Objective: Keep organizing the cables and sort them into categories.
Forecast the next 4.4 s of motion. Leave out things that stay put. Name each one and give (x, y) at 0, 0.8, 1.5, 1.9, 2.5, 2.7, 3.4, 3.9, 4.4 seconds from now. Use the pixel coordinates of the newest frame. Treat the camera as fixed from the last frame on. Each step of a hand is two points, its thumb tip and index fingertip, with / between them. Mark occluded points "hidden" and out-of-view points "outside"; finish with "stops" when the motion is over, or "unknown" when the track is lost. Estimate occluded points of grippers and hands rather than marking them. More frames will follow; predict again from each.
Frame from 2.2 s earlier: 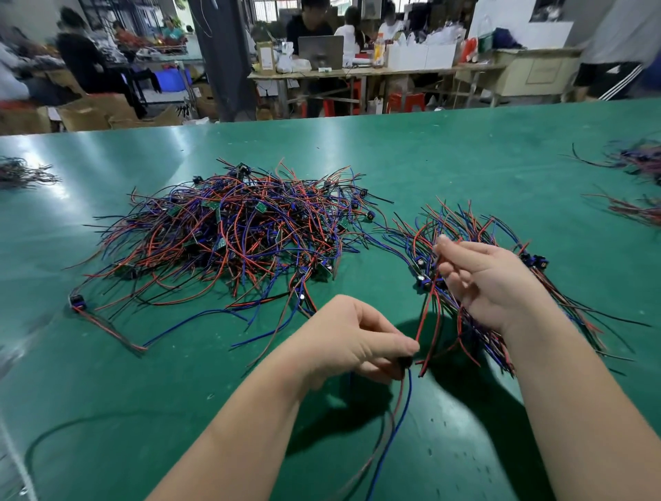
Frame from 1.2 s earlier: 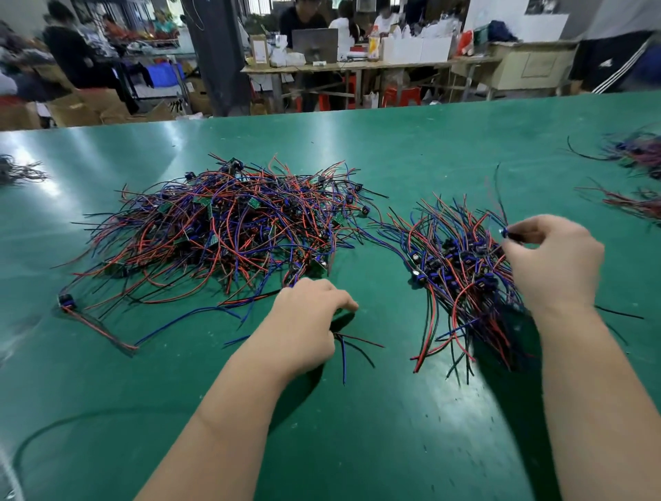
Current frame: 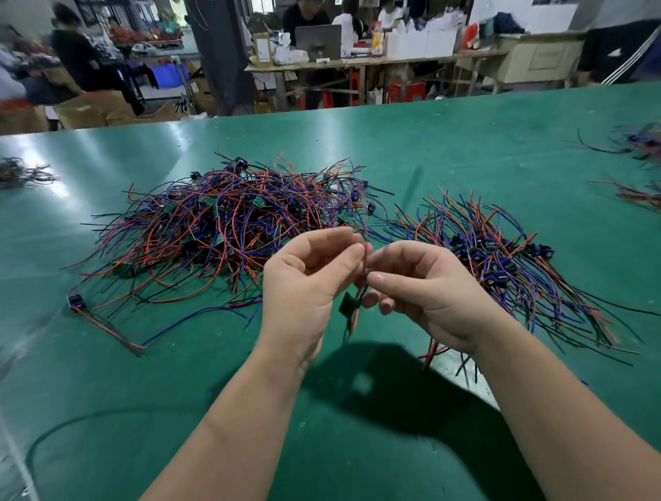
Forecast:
four-wire cable with small black module: (349, 305) (374, 250) (394, 300) (394, 322) (375, 253) (402, 254) (381, 300) (372, 295) (412, 240)
left hand: (364, 248)/(358, 238) (371, 261)/(364, 239) (401, 313)/(392, 301) (408, 331)/(418, 305) (378, 261)/(356, 260) (401, 293)/(391, 269) (400, 309)/(379, 294) (389, 298)/(367, 294) (340, 248)/(365, 262)
right hand: (372, 284)/(367, 270) (421, 230)/(426, 224) (414, 237)/(420, 238) (452, 218)/(472, 225) (386, 277)/(382, 258) (409, 242)/(399, 238) (404, 246)/(412, 253) (452, 212)/(441, 218) (413, 251)/(410, 234)

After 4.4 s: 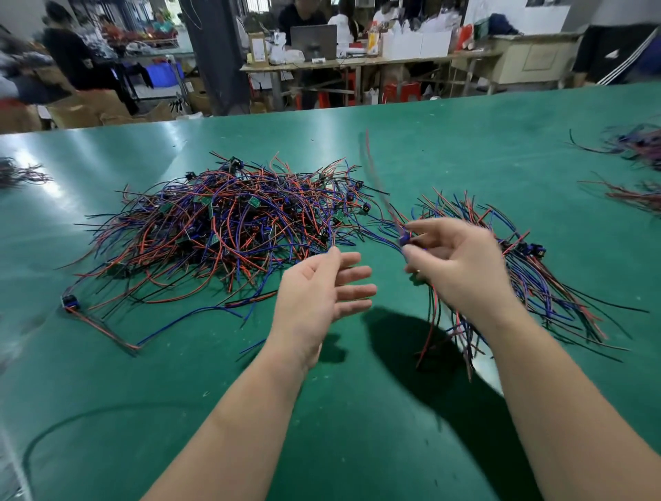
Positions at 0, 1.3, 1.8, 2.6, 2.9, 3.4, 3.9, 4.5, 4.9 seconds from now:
four-wire cable with small black module: (406, 239) (499, 245) hidden hidden hidden hidden hidden hidden hidden
four-wire cable with small black module: hidden (325, 265) (391, 254) (382, 272) (368, 273) (360, 285) (347, 269) (416, 234) (365, 286)
left hand: (335, 247)/(359, 260) (339, 264)/(335, 235) (378, 291)/(384, 268) (392, 282)/(366, 277) (375, 282)/(369, 279) (367, 292)/(357, 291) (350, 252)/(354, 262) (277, 221)/(319, 253) (376, 293)/(371, 276)
right hand: (407, 250)/(404, 232) (518, 249)/(499, 234) (394, 240)/(383, 246) (384, 259)/(383, 242) (374, 266)/(375, 255) (461, 208)/(469, 215) (351, 293)/(356, 260) (421, 217)/(417, 223) (371, 270)/(362, 277)

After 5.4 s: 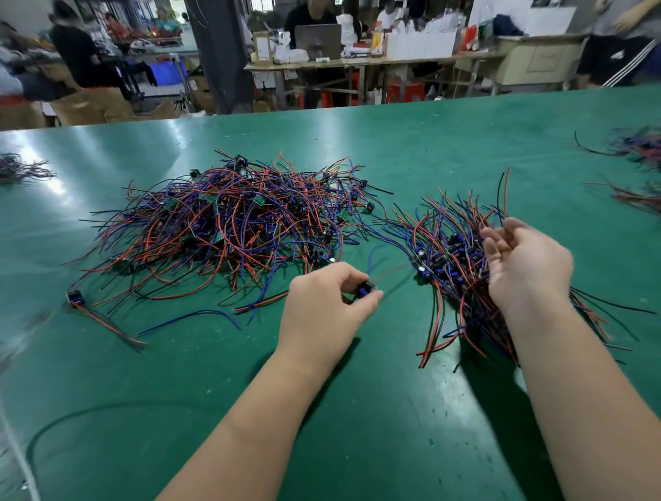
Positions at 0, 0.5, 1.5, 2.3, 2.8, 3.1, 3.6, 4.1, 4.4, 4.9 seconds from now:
four-wire cable with small black module: (364, 291) (382, 271) (464, 253) hidden hidden hidden hidden hidden hidden hidden
four-wire cable with small black module: hidden hidden hidden (383, 252) (379, 263) (424, 229) (457, 213) (378, 281) (366, 313) (377, 284)
wired module with green circuit board: hidden hidden hidden (361, 244) (352, 251) (318, 252) (287, 251) (257, 250) stops
left hand: (381, 292)/(372, 285) (393, 305)/(387, 270) (316, 280)/(326, 267) (370, 253)/(368, 249) (362, 255)/(356, 262) (313, 240)/(323, 250) (324, 247)/(313, 233) (356, 241)/(365, 262) (376, 266)/(374, 279) (385, 289)/(381, 281)
right hand: (507, 239)/(503, 223) (380, 273)/(377, 262) (447, 249)/(437, 245) (374, 264)/(359, 286) (380, 249)/(383, 255) (417, 235)/(429, 221) (461, 210)/(452, 199) (378, 287)/(358, 276) (359, 296)/(353, 292) (376, 269)/(383, 270)

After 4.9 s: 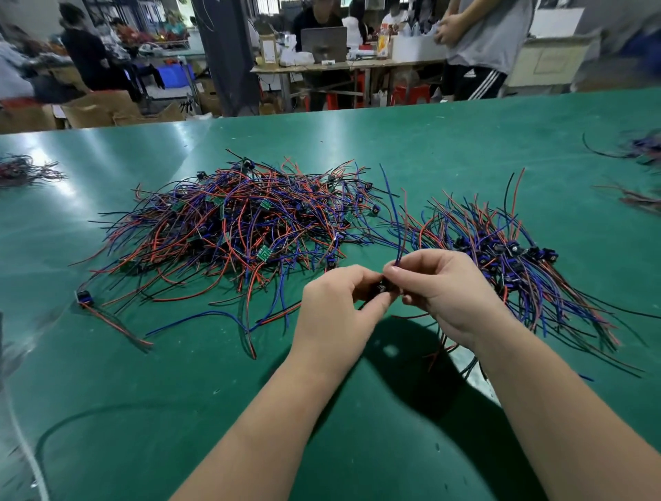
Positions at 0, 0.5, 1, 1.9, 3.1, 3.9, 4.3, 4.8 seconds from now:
four-wire cable with small black module: (383, 287) (377, 300) (365, 294) (409, 238) (360, 284) (502, 234) (485, 256) hidden
four-wire cable with small black module: hidden hidden hidden hidden hidden (330, 264) (340, 252) (427, 223)
left hand: (391, 292)/(387, 284) (389, 304)/(383, 291) (377, 295)/(370, 283) (360, 237)/(366, 276) (373, 287)/(362, 286) (334, 295)/(318, 266) (335, 276)/(343, 264) (404, 291)/(416, 272)
right hand: (381, 272)/(388, 273) (441, 239)/(455, 238) (473, 217)/(491, 213) (424, 226)/(413, 230) (456, 223)/(455, 238) (480, 236)/(498, 226) (462, 243)/(456, 251) (436, 223)/(421, 222)

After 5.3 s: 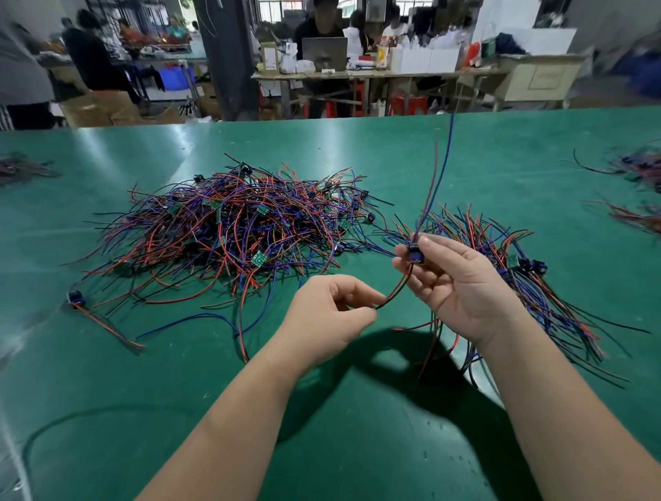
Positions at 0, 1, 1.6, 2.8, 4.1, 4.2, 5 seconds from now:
four-wire cable with small black module: (415, 254) (378, 301) (365, 282) (331, 295) (514, 271) (512, 263) hidden
four-wire cable with small black module: hidden hidden hidden hidden (306, 304) (309, 294) (378, 252)
left hand: (371, 312)/(388, 303) (382, 305)/(378, 299) (355, 285)/(363, 277) (340, 294)/(341, 286) (306, 290)/(302, 283) (311, 278)/(315, 272) (371, 258)/(378, 275)
right hand: (419, 245)/(412, 240) (443, 246)/(441, 249) (415, 257)/(408, 248) (493, 222)/(484, 229) (507, 265)/(512, 267) (505, 262)/(504, 255) (402, 262)/(399, 246)

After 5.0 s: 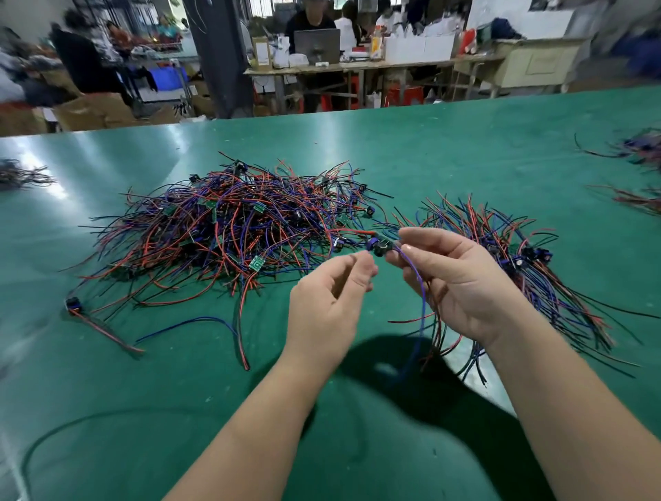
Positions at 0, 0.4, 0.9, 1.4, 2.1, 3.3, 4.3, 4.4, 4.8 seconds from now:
four-wire cable with small black module: (379, 246) (379, 278) (414, 332) (382, 280) (431, 278) (404, 357) (367, 276) (420, 240) (528, 262)
left hand: (372, 253)/(380, 269) (389, 284)/(390, 275) (424, 347)/(418, 343) (405, 298)/(379, 271) (414, 295)/(429, 274) (412, 353)/(411, 353) (363, 267)/(373, 281) (350, 260)/(362, 272) (311, 298)/(291, 274)
right hand: (404, 255)/(400, 238) (383, 263)/(377, 260) (457, 229)/(457, 231) (424, 252)/(427, 244) (420, 243)/(416, 238) (446, 230)/(440, 242) (364, 280)/(363, 266) (407, 246)/(414, 233) (529, 261)/(538, 256)

